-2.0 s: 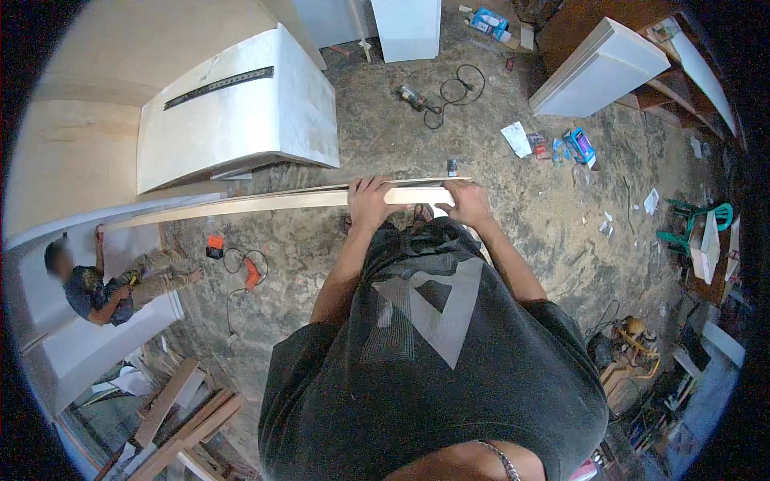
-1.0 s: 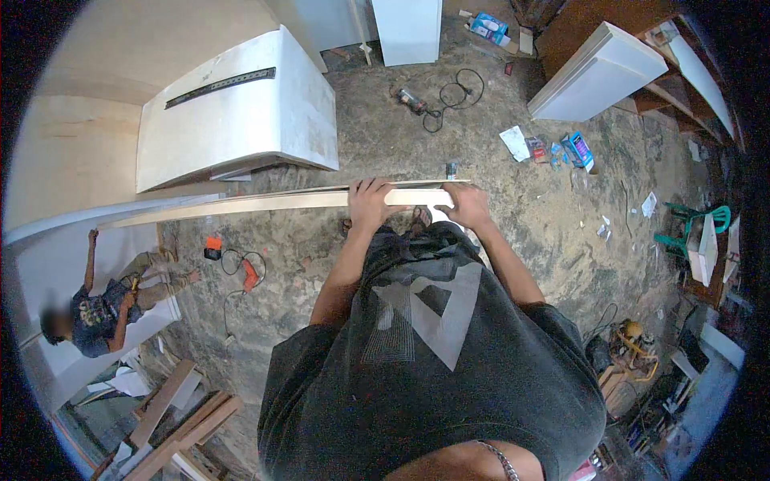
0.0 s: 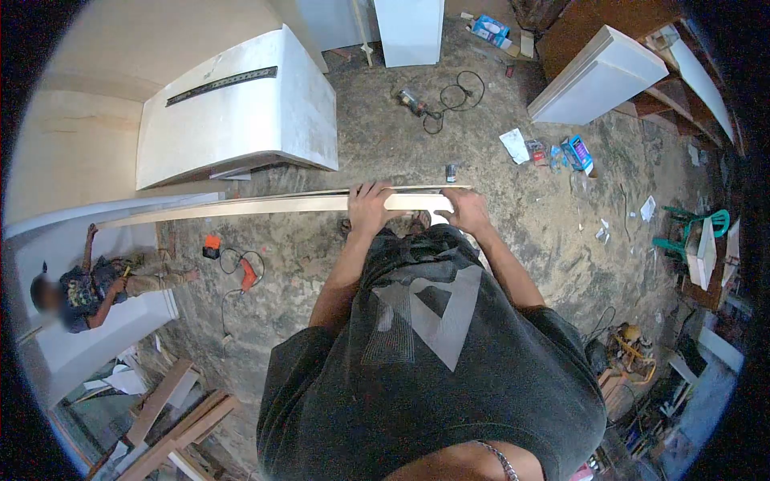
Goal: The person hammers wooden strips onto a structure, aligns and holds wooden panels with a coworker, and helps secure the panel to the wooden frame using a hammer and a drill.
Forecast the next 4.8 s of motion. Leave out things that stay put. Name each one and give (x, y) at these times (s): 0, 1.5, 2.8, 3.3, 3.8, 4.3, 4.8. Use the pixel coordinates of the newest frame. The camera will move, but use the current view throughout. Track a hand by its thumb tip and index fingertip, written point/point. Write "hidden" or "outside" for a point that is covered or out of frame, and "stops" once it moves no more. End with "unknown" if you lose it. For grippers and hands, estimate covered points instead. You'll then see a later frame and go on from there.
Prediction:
large plywood panel with wooden edge strip: (307, 203) (223, 232) (155, 228) (143, 226) (132, 225) (122, 235) (121, 240)
left hand: (406, 209)/(392, 190) (300, 207)/(283, 200) (290, 325)/(299, 330) (141, 245)/(148, 247) (128, 207)/(135, 211) (126, 216)/(132, 223) (127, 221)/(134, 225)
right hand: (438, 211)/(445, 192) (418, 182)/(423, 166) (183, 198)/(183, 181) (179, 198)/(183, 184) (173, 203)/(178, 177) (153, 217)/(152, 199) (136, 217)/(142, 208)

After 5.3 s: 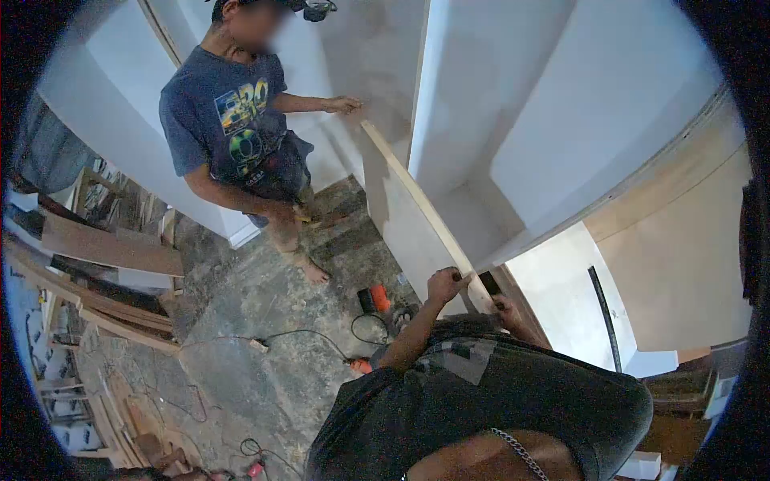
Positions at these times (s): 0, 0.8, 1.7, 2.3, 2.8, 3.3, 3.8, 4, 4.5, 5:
large plywood panel with wooden edge strip: (419, 247) (448, 279) (468, 315) (439, 375) (463, 397) stops
left hand: (471, 275)/(456, 278) (430, 309)/(422, 315) (414, 451)/(417, 452) outside outside outside outside stops
right hand: (488, 302)/(487, 297) (493, 306)/(499, 295) (497, 300)/(508, 281) (459, 366)/(474, 345) outside outside outside outside outside outside

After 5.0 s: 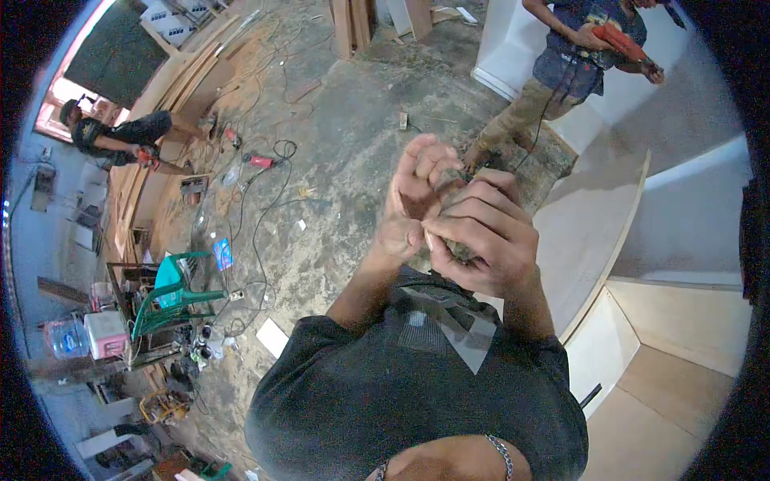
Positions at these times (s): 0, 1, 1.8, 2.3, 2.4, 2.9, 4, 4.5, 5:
large plywood panel with wooden edge strip: (577, 247) (577, 247) (617, 281) (634, 264) (633, 263) (633, 270) stops
left hand: (420, 236)/(432, 133) (357, 277)/(352, 280) (416, 226)/(411, 226) (484, 204)/(476, 204) (486, 206)/(478, 205) (479, 215)/(471, 212) (487, 217)/(479, 216) stops
right hand: (440, 227)/(442, 224) (462, 346)/(462, 349) (582, 312)/(590, 319) (572, 303)/(592, 309) stops

